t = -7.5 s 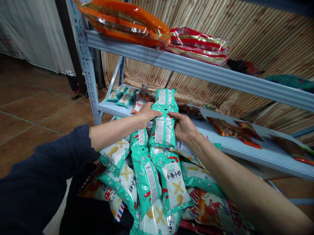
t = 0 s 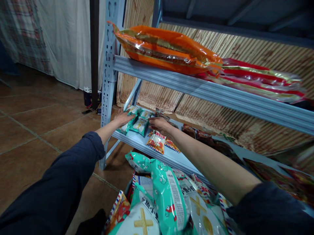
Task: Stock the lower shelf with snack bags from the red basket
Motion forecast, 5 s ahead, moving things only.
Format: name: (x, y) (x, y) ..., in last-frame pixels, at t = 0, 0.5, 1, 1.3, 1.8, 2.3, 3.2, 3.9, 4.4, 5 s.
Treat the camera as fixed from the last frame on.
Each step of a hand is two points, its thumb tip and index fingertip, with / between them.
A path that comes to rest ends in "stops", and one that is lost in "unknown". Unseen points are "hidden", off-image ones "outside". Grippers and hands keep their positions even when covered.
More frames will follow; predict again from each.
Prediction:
white and orange shrimp snack bag: (225, 210) (225, 210) (225, 210) (225, 210) (225, 210) (236, 222) (236, 177) (200, 154) (198, 158) (198, 158)
left hand: (135, 116)/(130, 110) (135, 120)/(133, 112) (177, 169)/(167, 165) (173, 178)/(167, 171) (177, 182)/(171, 179) (188, 180)/(186, 176) (259, 199)/(244, 183) (230, 184)/(221, 173) (216, 181)/(217, 180) (219, 181)/(227, 188)
right hand: (149, 122)/(148, 120) (156, 127)/(154, 124) (189, 163)/(180, 159) (230, 188)/(214, 179) (230, 208)/(214, 196) outside/(217, 194) (291, 190)/(255, 174) (246, 158)/(229, 151) (234, 158)/(236, 156) (236, 162)/(237, 159)

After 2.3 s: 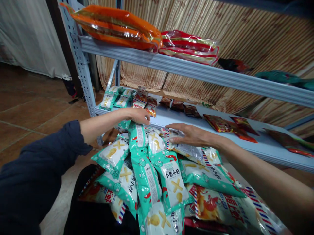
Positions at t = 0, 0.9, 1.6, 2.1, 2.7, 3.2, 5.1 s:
white and orange shrimp snack bag: (186, 148) (188, 123) (169, 114) (168, 118) (168, 117) (167, 117) (164, 125)
left hand: (148, 123)/(149, 124) (173, 119)/(174, 116) (167, 119)/(166, 115) (161, 120)/(161, 118) (161, 118)/(161, 119) (158, 123)/(159, 119) unknown
right hand: (171, 140)/(164, 128) (185, 111)/(178, 110) (176, 103)/(170, 102) (176, 106)/(177, 105) (178, 109)/(179, 108) (178, 109)/(178, 109) (179, 115)/(173, 115)

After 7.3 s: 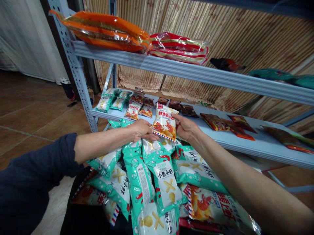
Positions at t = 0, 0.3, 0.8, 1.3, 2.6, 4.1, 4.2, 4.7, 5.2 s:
white and orange shrimp snack bag: (165, 122) (165, 122) (163, 121) (163, 121) (155, 114) (158, 118) (158, 118) (164, 107) (151, 112)
left hand: (155, 134)/(157, 132) (155, 133)/(157, 132) (159, 129)/(161, 129) (158, 122)/(160, 123) (159, 111)/(159, 112) (148, 108)/(149, 108) (148, 108)/(149, 107) (155, 106)/(156, 109) (149, 107)/(152, 105)
right hand: (170, 115)/(168, 115) (169, 115)/(167, 115) (168, 115)/(166, 114) (167, 115)/(164, 113) (157, 128)/(160, 112) (167, 124)/(163, 124) (166, 124)/(163, 124) (170, 118)/(166, 114) (165, 123)/(168, 107)

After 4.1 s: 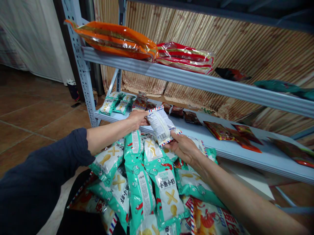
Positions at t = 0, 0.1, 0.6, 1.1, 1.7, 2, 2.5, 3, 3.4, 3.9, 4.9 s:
white and orange shrimp snack bag: (161, 125) (161, 125) (167, 114) (155, 118) (159, 115) (160, 116) (160, 116) (160, 116) (160, 116) (161, 109) (152, 112)
left hand: (151, 114)/(152, 114) (152, 114)/(152, 113) (159, 113)/(159, 116) (152, 113)/(156, 112) (159, 120)/(160, 116) (155, 130)/(157, 119) (154, 130)/(158, 120) (153, 129)/(158, 120) (152, 129)/(157, 120) (151, 117)/(156, 111) (148, 119)/(150, 115)
right hand: (170, 131)/(166, 131) (169, 131)/(165, 131) (173, 125)/(169, 121) (168, 131)/(172, 115) (166, 129)/(168, 126) (167, 129)/(170, 126) (165, 131)/(167, 125) (165, 131)/(164, 125) (165, 129)/(164, 125) (165, 121)/(166, 115) (154, 120)/(156, 117)

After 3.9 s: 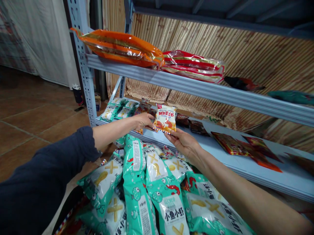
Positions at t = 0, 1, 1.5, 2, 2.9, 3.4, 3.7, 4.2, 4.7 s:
white and orange shrimp snack bag: (165, 119) (155, 121) (155, 123) (153, 123) (153, 124) (152, 128) stops
white and orange shrimp snack bag: (207, 161) (207, 161) (207, 161) (207, 161) (207, 161) (207, 161) (207, 161) (207, 161) (187, 153)
left hand: (155, 128)/(160, 122) (151, 128)/(153, 124) (150, 132)/(153, 133) (149, 134)/(151, 134) (148, 133)/(152, 132) (154, 132)/(156, 134) (156, 152)/(163, 152) (154, 182)/(158, 182) (155, 184)/(158, 184)
right hand: (169, 132)/(171, 126) (157, 130)/(159, 126) unknown

